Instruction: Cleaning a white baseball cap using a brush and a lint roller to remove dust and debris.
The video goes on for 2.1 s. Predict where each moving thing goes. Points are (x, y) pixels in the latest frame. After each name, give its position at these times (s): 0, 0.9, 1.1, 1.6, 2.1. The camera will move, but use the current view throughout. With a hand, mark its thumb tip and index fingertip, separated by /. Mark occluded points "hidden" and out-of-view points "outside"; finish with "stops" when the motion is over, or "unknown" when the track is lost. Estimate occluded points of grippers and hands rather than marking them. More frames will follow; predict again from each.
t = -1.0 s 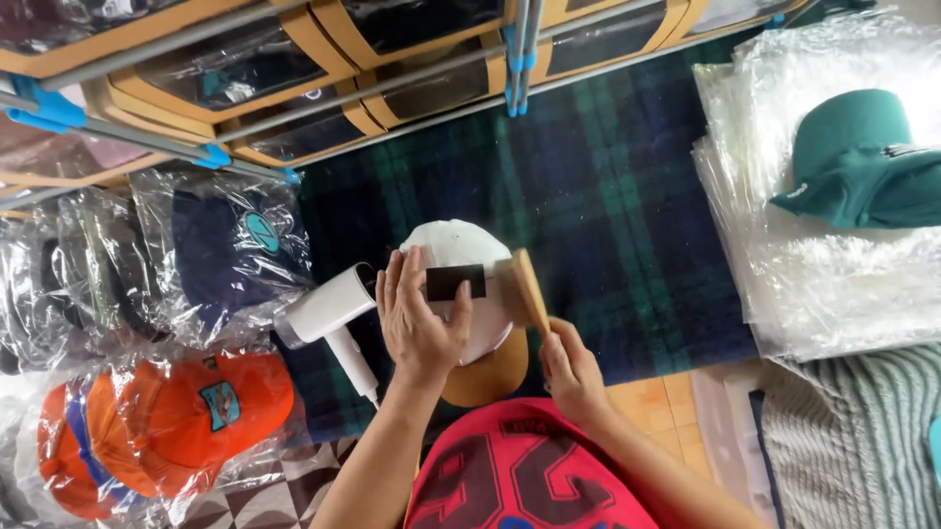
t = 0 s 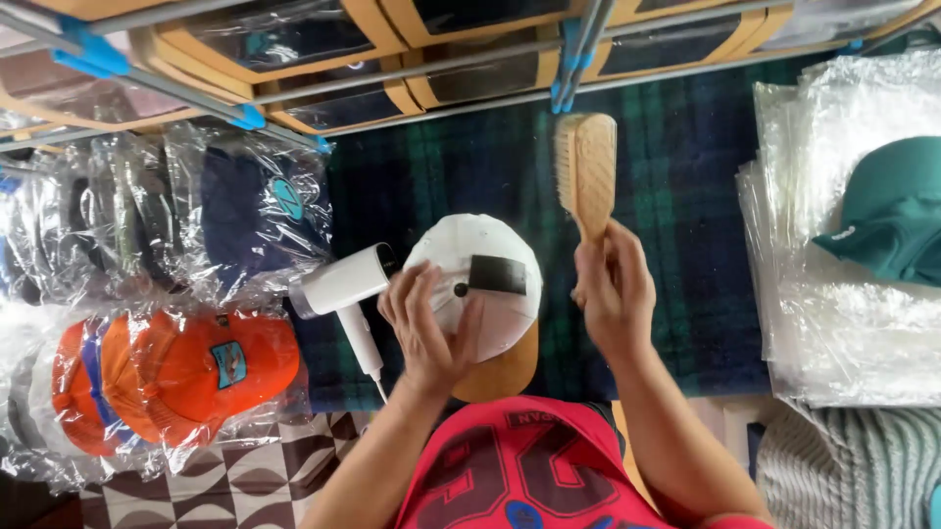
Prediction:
wooden brush: (590, 173) (405, 232) (490, 245) (452, 230) (386, 283)
left hand: (481, 302)/(435, 271) (378, 265)/(377, 248) (459, 257)/(459, 257) (411, 267)/(419, 257) (371, 315)/(371, 319)
right hand: (588, 249)/(591, 223) (502, 304)/(500, 282) (477, 344)/(487, 328) (491, 298)/(512, 252) (499, 287)/(507, 245)

